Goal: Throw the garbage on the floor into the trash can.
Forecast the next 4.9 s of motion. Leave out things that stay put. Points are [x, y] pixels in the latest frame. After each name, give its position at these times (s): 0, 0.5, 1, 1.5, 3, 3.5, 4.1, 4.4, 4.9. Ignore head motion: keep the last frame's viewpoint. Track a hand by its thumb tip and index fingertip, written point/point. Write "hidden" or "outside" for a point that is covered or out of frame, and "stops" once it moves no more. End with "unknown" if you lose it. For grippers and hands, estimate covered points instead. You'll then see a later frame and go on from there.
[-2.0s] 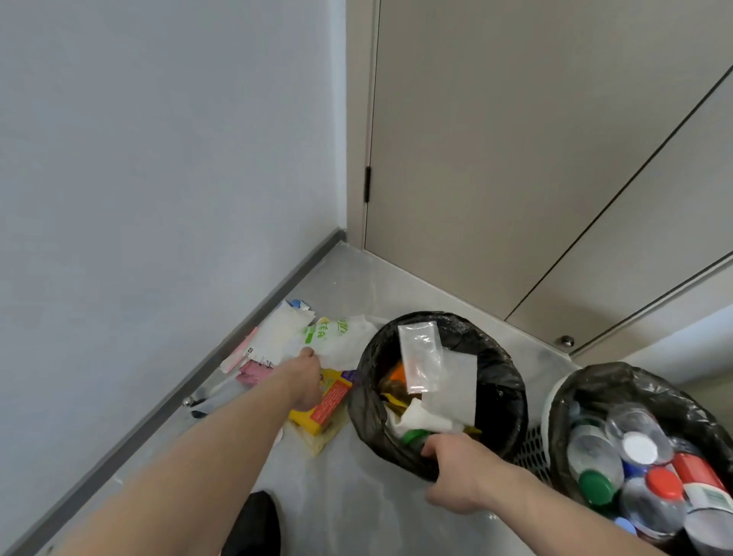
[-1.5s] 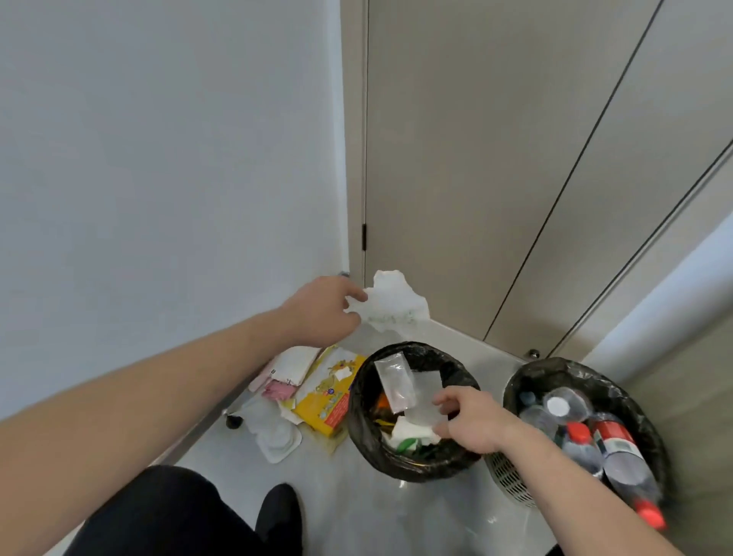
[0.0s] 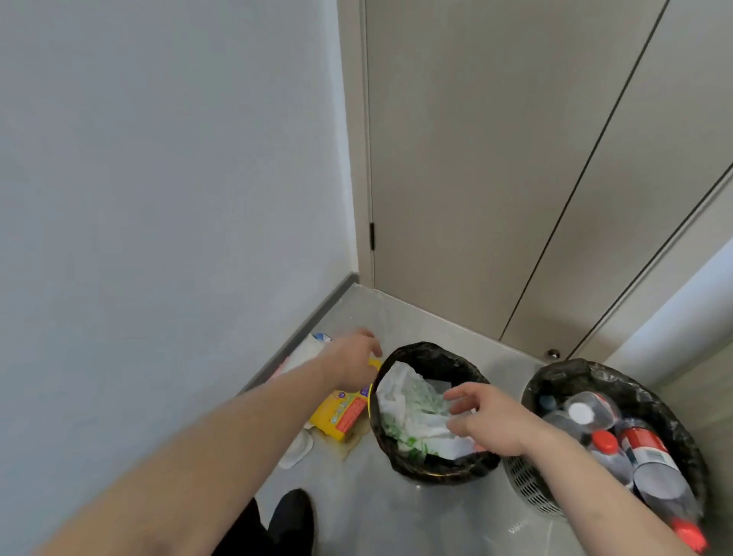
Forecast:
large yellow snack bag: [340, 413] [340, 413] [340, 413] [340, 413] [338, 421] [337, 423] [337, 425] [339, 431] [315, 426]
white padded mailer with pink wrapper: [300, 355] [300, 355] [300, 355] [300, 355] [303, 360] [301, 362] [296, 378] [290, 397] [279, 373]
left hand: [373, 367]/[380, 354] [187, 441]/[195, 427] [219, 449]/[229, 429] [251, 449]/[257, 437] [304, 398]/[295, 369] [296, 398]/[292, 377] [283, 414]/[286, 402] [292, 449]/[278, 425] [248, 399]/[252, 401]
right hand: [447, 423]/[441, 396] [284, 441]/[286, 408] [320, 454]/[320, 431] [334, 455]/[323, 431] [340, 462]/[345, 458] [347, 460]/[351, 453] [348, 458]/[350, 452] [356, 459]/[355, 455] [339, 440]/[339, 440]

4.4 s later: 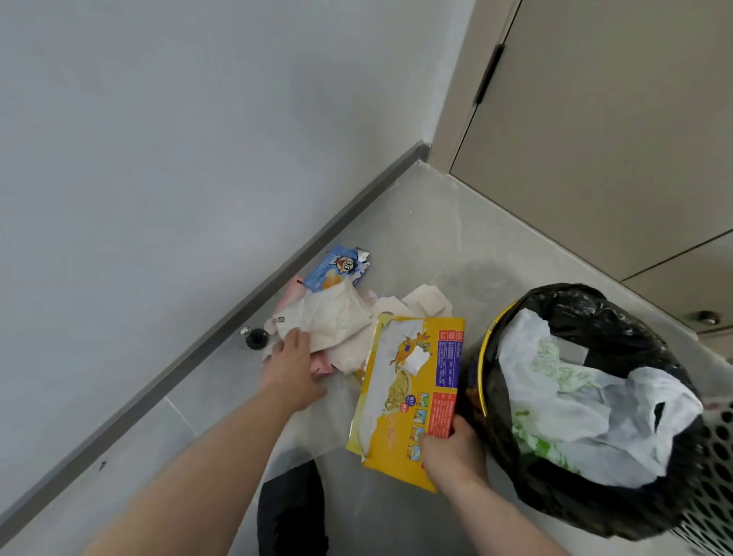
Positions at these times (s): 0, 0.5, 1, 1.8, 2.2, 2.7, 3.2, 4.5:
black trash can with yellow rim: [586, 407] [586, 407] [586, 407] [586, 407] [586, 407] [541, 359] [551, 316] [533, 329]
large yellow snack bag: [408, 393] [397, 410] outside [674, 470] [680, 501] [589, 408] [598, 376] [598, 376]
white padded mailer with pink wrapper: [324, 316] [325, 291] [474, 156] [596, 293] [576, 281] stops
white paper sheet: [355, 346] [355, 346] [355, 346] [355, 346] [355, 346] [355, 346] [355, 346] [336, 331]
left hand: [322, 385]/[304, 348] [269, 325]/[275, 327] [518, 121]/[368, 278] [683, 356]/[666, 323] outside/[664, 440] [590, 484]/[558, 396] [639, 445]/[577, 357] [311, 391]/[298, 332]
right hand: [425, 433]/[422, 424] [430, 437]/[436, 442] outside outside outside outside outside [376, 365]/[410, 319]

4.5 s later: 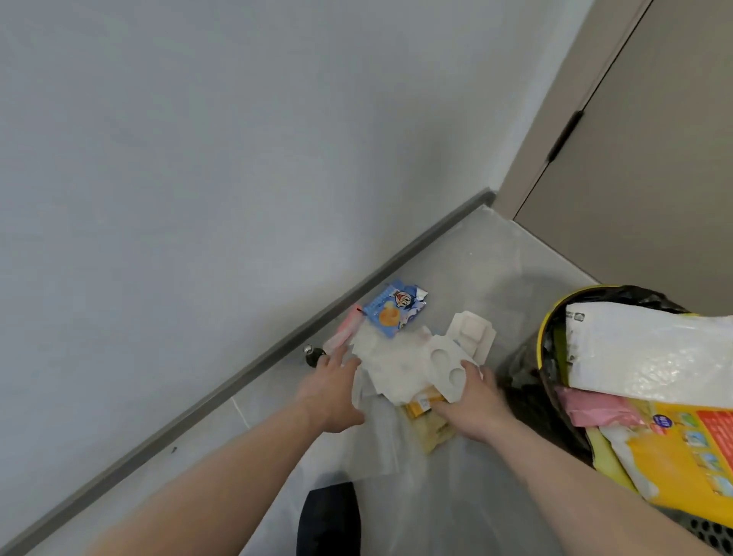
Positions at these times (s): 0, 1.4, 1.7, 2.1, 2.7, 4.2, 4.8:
white paper sheet: [392, 362] [350, 343] [348, 350] [338, 336] [470, 261] [624, 382] [597, 370]
white round-recess card tray with wrappers: [447, 366] [412, 408] [404, 416] [414, 416] [662, 455] [729, 388] [729, 388]
left hand: [363, 415]/[356, 357] [324, 369]/[340, 344] [334, 370]/[346, 350] [299, 368]/[326, 341] [381, 350]/[454, 300] [666, 468]/[685, 410] [657, 458]/[655, 407]
right hand: [428, 401]/[464, 361] [409, 406]/[429, 389] [399, 411]/[435, 383] [412, 409]/[425, 395] outside outside outside

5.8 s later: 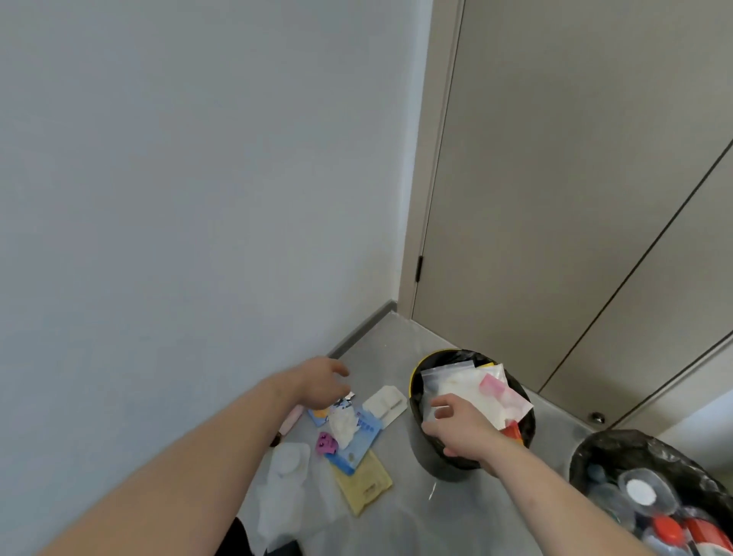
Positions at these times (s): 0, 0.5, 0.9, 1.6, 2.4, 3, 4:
clear plastic clamshell with zip bag: [284, 487] [284, 487] [284, 487] [291, 482] [288, 440] [333, 423] [338, 410]
blue and yellow packets with crumpled tissue: [355, 445] [355, 445] [355, 445] [350, 441] [365, 474] [372, 408] [374, 414]
white square-recess card tray: [385, 406] [385, 406] [385, 406] [385, 406] [385, 406] [385, 406] [387, 390]
left hand: [347, 388]/[344, 371] [293, 413]/[290, 408] [272, 494]/[258, 471] [303, 488]/[259, 484] [295, 465]/[288, 454] [313, 437]/[320, 423] [339, 429]/[316, 408]
right hand: [424, 425]/[428, 403] [372, 431]/[373, 410] [362, 470]/[382, 454] [329, 460]/[336, 447] [362, 474]/[387, 445] [372, 408]/[378, 405] [363, 413]/[374, 415]

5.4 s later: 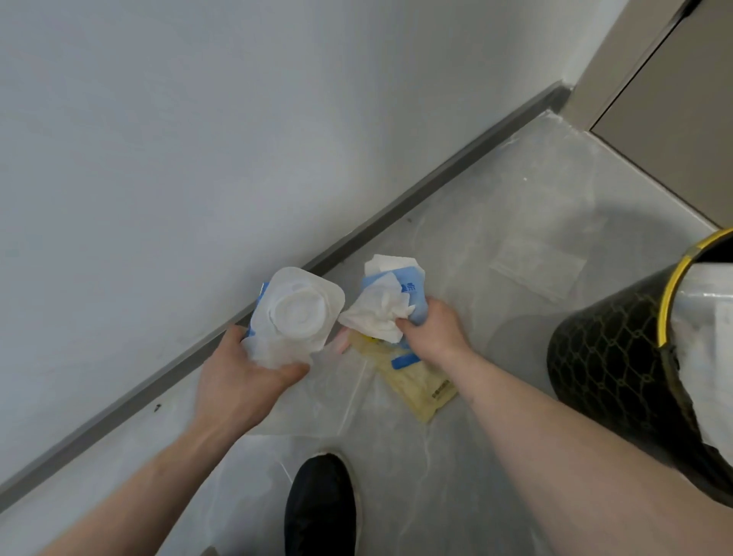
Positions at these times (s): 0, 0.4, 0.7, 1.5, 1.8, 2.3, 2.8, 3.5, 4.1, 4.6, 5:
clear plastic clamshell with zip bag: [293, 320] [370, 365] [384, 344] [379, 337] [378, 339] [372, 305] hidden hidden hidden hidden hidden
blue and yellow packets with crumpled tissue: [392, 315] [477, 330] [468, 340] [448, 351] [463, 361] hidden hidden hidden hidden hidden hidden
blue cartoon snack wrapper: [259, 300] [337, 345] hidden hidden hidden hidden hidden hidden hidden hidden hidden
long pink wrapper: [341, 342] [341, 342] [368, 318] hidden hidden hidden hidden hidden hidden hidden hidden
white square-recess card tray: [391, 267] [498, 272] [485, 279] [473, 297] [497, 302] [574, 247] hidden outside hidden outside outside
left hand: [306, 363]/[263, 339] [353, 401]/[329, 367] [373, 374]/[347, 332] [371, 370]/[346, 334] [370, 374]/[353, 353] [373, 358]/[351, 331] unknown
right hand: [396, 317]/[404, 311] [472, 328]/[484, 328] [458, 332]/[472, 329] [439, 337]/[462, 329] [460, 342]/[483, 333] [549, 339]/[568, 308] unknown

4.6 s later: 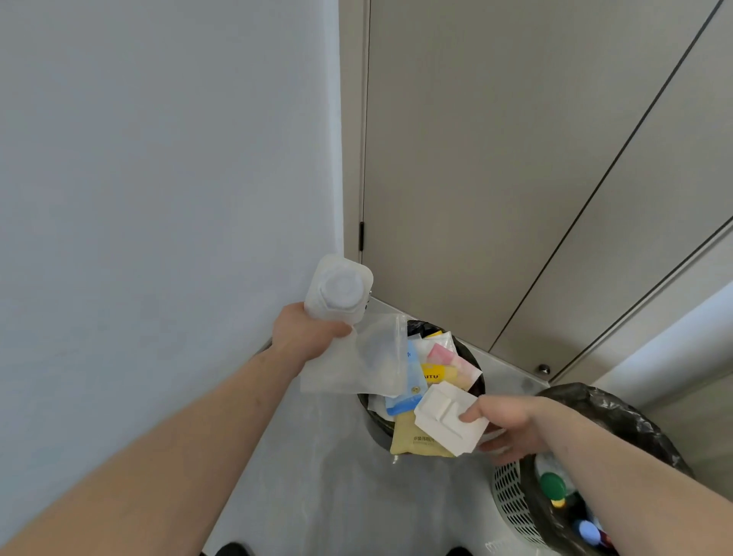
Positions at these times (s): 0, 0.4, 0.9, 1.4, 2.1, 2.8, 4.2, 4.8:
black trash can with yellow rim: [420, 390] [420, 390] [420, 390] [420, 390] [420, 390] [419, 387] [373, 332] [384, 338]
clear plastic clamshell with zip bag: [338, 293] [330, 291] [329, 293] [387, 322] [386, 347] [379, 364] [340, 306] [340, 306]
white square-recess card tray: [451, 417] [445, 371] [420, 380] [420, 380] [420, 380] [420, 380] hidden hidden
left hand: [351, 327]/[329, 317] [342, 325]/[320, 315] [343, 328]/[321, 319] [403, 331]/[375, 343] [380, 365]/[382, 373] [368, 362]/[354, 352] [387, 366]/[391, 352] [456, 413]/[461, 400]
right hand: [464, 423]/[465, 425] [456, 385]/[454, 384] [455, 373]/[474, 360] [490, 378]/[490, 369] [449, 389]/[459, 370] [459, 390]/[483, 405] [475, 397]/[469, 397] [559, 522]/[545, 537]

